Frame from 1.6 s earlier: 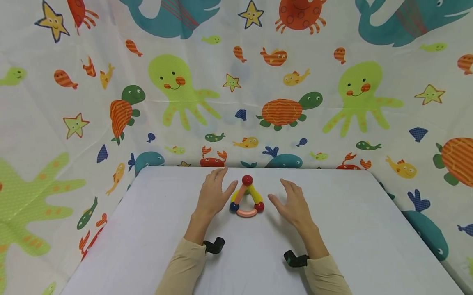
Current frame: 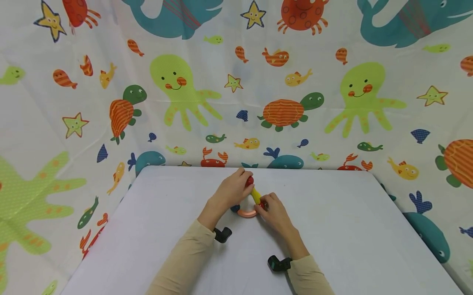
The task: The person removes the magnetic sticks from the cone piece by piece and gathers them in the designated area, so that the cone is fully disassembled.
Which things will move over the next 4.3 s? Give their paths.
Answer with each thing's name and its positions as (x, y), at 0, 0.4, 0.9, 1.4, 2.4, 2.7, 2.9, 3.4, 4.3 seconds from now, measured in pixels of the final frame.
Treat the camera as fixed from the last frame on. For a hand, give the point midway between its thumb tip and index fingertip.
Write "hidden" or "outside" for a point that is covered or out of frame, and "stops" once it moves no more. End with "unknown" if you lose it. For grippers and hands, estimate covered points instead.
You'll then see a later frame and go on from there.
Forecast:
red magnetic ball: (250, 181) (250, 181) (251, 180) (251, 181) (249, 176) (243, 172) (236, 169) (222, 174) (199, 186)
left hand: (248, 181) (248, 183) (248, 185) (248, 185) (248, 182) (242, 175) (237, 172) (221, 174) (196, 185)

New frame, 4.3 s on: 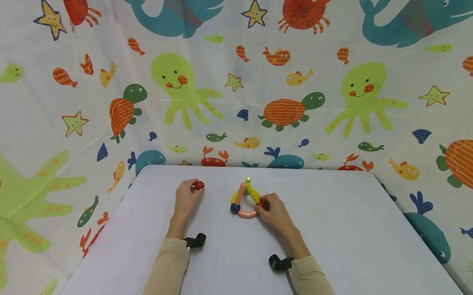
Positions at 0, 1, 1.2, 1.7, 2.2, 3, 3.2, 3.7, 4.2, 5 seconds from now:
left hand: (196, 185) (195, 190) (195, 190) (195, 189) (199, 180) (237, 184) (238, 185) (240, 187) (237, 190) (232, 192)
right hand: (253, 205) (253, 205) (253, 205) (253, 205) (253, 197) (247, 189) stops

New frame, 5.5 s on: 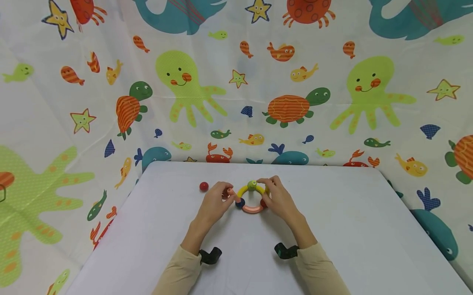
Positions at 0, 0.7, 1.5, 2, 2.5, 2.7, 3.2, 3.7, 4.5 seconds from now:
straight yellow magnetic stick: (267, 189) (278, 198) (279, 208) (278, 207) (278, 208) (278, 208) (279, 208) (278, 206) (275, 201)
straight pink magnetic stick: (233, 194) (225, 203) (224, 209) (223, 210) (223, 210) (223, 210) (223, 210) (223, 210) (219, 218)
left hand: (229, 193) (218, 205) (215, 214) (219, 207) (242, 184) (249, 185) (257, 197) (264, 201) (262, 200)
right hand: (257, 189) (271, 197) (275, 210) (274, 210) (271, 208) (270, 208) (271, 208) (270, 207) (268, 201)

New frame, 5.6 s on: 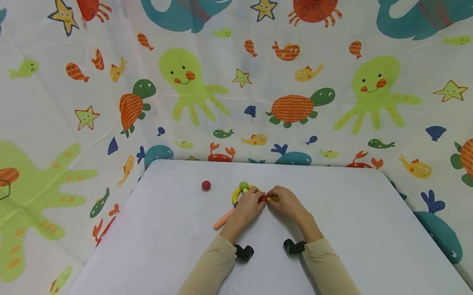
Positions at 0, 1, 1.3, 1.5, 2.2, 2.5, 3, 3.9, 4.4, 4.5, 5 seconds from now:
straight yellow magnetic stick: (275, 198) (280, 199) (281, 200) (281, 200) (292, 187) (295, 181) (298, 178) (303, 179) stops
left hand: (261, 199) (261, 199) (261, 199) (261, 199) (261, 199) (261, 199) (261, 199) (261, 199) (247, 192) (242, 190) (232, 194)
right hand: (264, 200) (271, 201) (272, 201) (276, 202) (288, 188) (292, 183) (294, 179) (291, 177) (276, 181) (272, 183) (252, 197)

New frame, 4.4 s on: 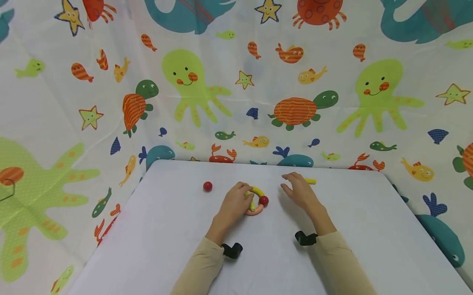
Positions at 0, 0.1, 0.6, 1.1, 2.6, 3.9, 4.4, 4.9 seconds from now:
straight light green magnetic stick: (251, 202) (251, 202) (251, 202) (252, 200) (256, 204) (251, 203) (262, 194) (281, 187)
straight pink magnetic stick: (225, 220) (225, 220) (225, 220) (234, 216) (270, 238) (265, 240) stops
ring of curved magnetic sticks and balls: (251, 200) (251, 200) (251, 200) (250, 200) (255, 208) stops
left hand: (249, 193) (244, 192) (234, 195) (234, 198) (240, 203) stops
right hand: (278, 182) (274, 184) (254, 198) (245, 209) (254, 207) (242, 206) (251, 196) (272, 187)

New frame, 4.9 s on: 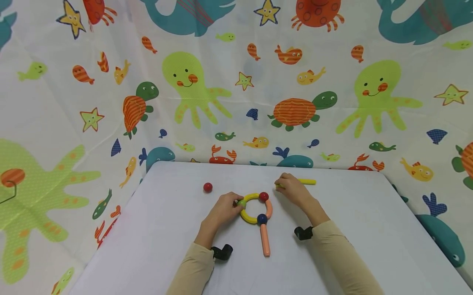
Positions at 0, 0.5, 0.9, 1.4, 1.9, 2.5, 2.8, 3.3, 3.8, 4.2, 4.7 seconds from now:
straight light green magnetic stick: (280, 187) (293, 189) (298, 190) (300, 187) (300, 185) (308, 187) stops
straight pink magnetic stick: (265, 240) (265, 240) (265, 240) (265, 240) (265, 240) (265, 240) (265, 240) (267, 237) (275, 236) hidden hidden
ring of curved magnetic sticks and balls: (256, 208) (256, 208) (256, 208) (256, 208) (256, 208) (256, 208) (256, 208) (254, 206) (254, 207) (253, 213) (249, 221)
left hand: (240, 204) (240, 204) (239, 204) (239, 204) (239, 204) (240, 204) (240, 204) (240, 203) (240, 206) (242, 204) (253, 208)
right hand: (272, 188) (286, 192) (294, 192) (297, 188) (297, 186) (283, 186) (275, 194) (264, 206) (261, 218) (261, 216) (260, 213)

